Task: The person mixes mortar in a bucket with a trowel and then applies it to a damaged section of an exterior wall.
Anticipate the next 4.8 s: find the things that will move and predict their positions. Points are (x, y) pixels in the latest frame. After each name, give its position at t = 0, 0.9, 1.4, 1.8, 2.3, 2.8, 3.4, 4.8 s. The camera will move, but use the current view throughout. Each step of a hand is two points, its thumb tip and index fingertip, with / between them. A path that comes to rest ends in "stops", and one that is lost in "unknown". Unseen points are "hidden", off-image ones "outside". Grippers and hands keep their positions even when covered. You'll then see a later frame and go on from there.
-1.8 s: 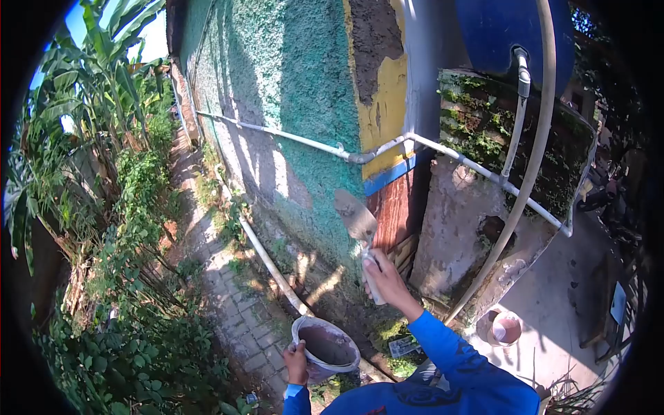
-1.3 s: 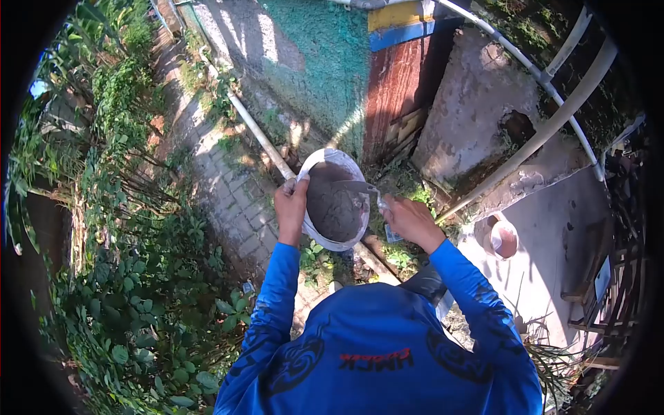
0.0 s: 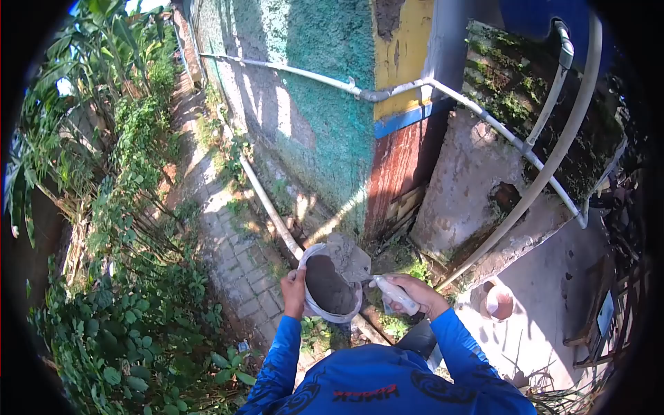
metal trowel with white handle: (360, 274) hidden (458, 216) (367, 272) (360, 273) (356, 303) (435, 196) (396, 67)
small white mortar bucket: (330, 284) (293, 298) (310, 299) (327, 299) (344, 267) (351, 282) (335, 282) (316, 316)
left hand: (302, 267)/(304, 280) (281, 314)/(275, 310) unknown

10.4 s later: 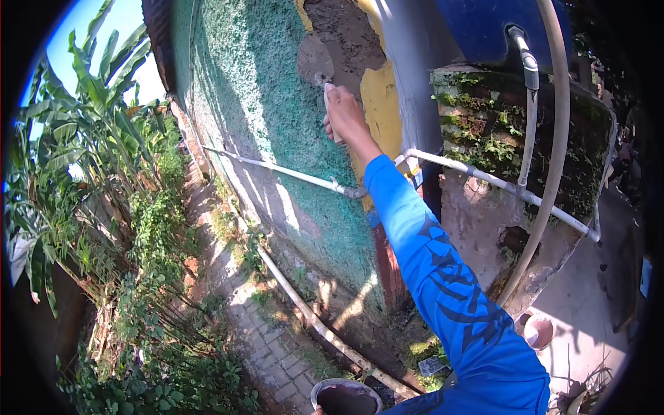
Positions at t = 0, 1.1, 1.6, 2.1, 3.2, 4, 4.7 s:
metal trowel with white handle: (319, 77) (344, 128) (345, 125) (339, 107) (344, 146) (375, 368) (361, 370)
small white mortar bucket: hidden (348, 404) (347, 406) (345, 408) (345, 409) (347, 389) (345, 372)
right hand: (330, 88)/(329, 101) (353, 143)/(344, 151) (352, 139)/(343, 148) (351, 117)/(344, 130) (350, 159)/(339, 168) (386, 374)/(392, 366) (371, 375)/(374, 372)

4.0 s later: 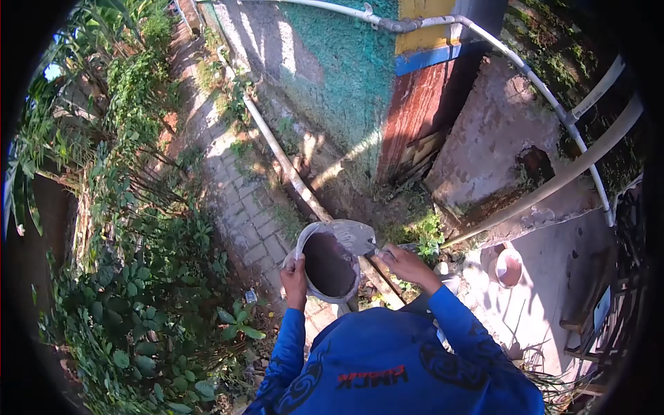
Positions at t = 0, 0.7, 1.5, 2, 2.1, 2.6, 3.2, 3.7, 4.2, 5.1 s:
metal trowel with white handle: (366, 244) (352, 243) (391, 223) (621, 142) (624, 169) outside outside outside outside outside
small white mortar bucket: (329, 264) (335, 243) (330, 248) (349, 234) (357, 226) (358, 162) (359, 196) (351, 191) (358, 193) (350, 202)
left hand: (300, 256)/(303, 268) (315, 220)/(310, 231) (302, 233)/(303, 247) (318, 222)/(321, 229) (326, 213)/(328, 218) (340, 160)/(343, 164) (332, 184)/(332, 187) (323, 185)/(325, 186) (330, 186)/(331, 189) (325, 197)/(322, 204)
right hand: (380, 254)/(385, 246) (364, 253)/(366, 249) (425, 237)/(414, 233) (600, 149)/(597, 142) (604, 156)/(603, 156) (444, 8)/(466, 16) (458, 19)/(440, 14) outside outside outside

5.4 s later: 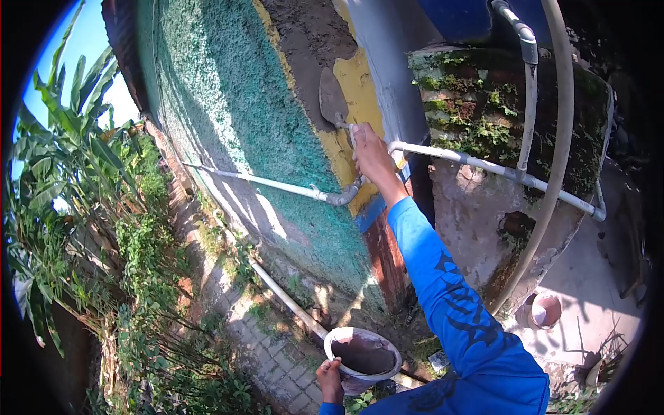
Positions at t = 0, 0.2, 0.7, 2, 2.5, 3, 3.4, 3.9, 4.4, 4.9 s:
metal trowel with white handle: (338, 117) (343, 151) (366, 122) (361, 136) (338, 248) (362, 208) (334, 163) (337, 140) (338, 138) (333, 130)
small white mortar bucket: (362, 357) (363, 361) (359, 365) (361, 373) (357, 371) (348, 367) (349, 375) (351, 371) (355, 373) (355, 375)
left hand: (338, 359)/(338, 363) (338, 360)/(340, 364) (332, 365)/(335, 369) (336, 374)/(337, 378) (332, 371)/(334, 375) (324, 371)/(325, 373) (324, 375)/(322, 379) (326, 373)/(327, 377) (329, 375)/(331, 379) (331, 376)/(329, 379)
right hand: (359, 130)/(359, 135) (355, 162)/(356, 166) (371, 135)/(380, 133) (367, 154)/(377, 150) (355, 279)/(360, 268) (380, 234)/(382, 229) (345, 176)/(345, 179) (347, 154)/(345, 159) (349, 153)/(345, 157) (342, 144)/(341, 151)

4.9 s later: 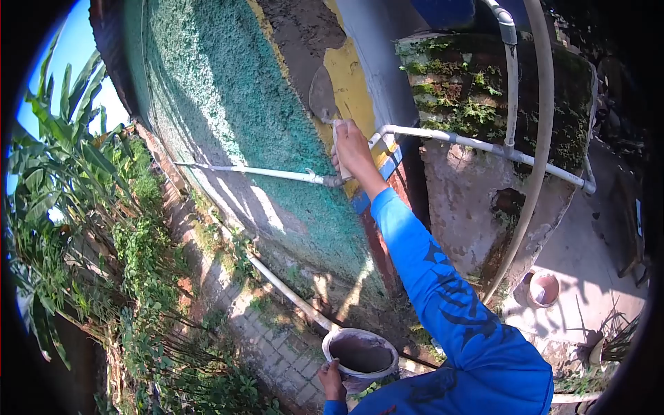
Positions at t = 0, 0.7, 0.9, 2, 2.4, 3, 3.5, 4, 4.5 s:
metal trowel with white handle: (327, 114) (378, 318) (374, 327) (361, 361) (365, 357) (450, 209) (624, 149) (273, 74) (321, 63)
small white mortar bucket: (360, 357) (347, 342) (342, 337) (350, 347) (350, 345) (350, 345) (345, 359) (337, 364) (347, 358)
left hand: (336, 359)/(334, 363) (321, 337)/(320, 348) (315, 325)/(315, 341) (335, 328)/(332, 331) (328, 330)/(327, 334) (321, 336)/(325, 342) (314, 355)/(317, 353) (313, 373)/(315, 373) (318, 367)/(320, 366)
right hand: (335, 126)/(334, 134) (392, 331)/(394, 326) (390, 337)/(391, 325) (377, 366)/(380, 364) (379, 358)/(381, 356) (464, 245)/(452, 237) (610, 118)/(615, 139) (277, 110)/(289, 96) (333, 99)/(331, 100)

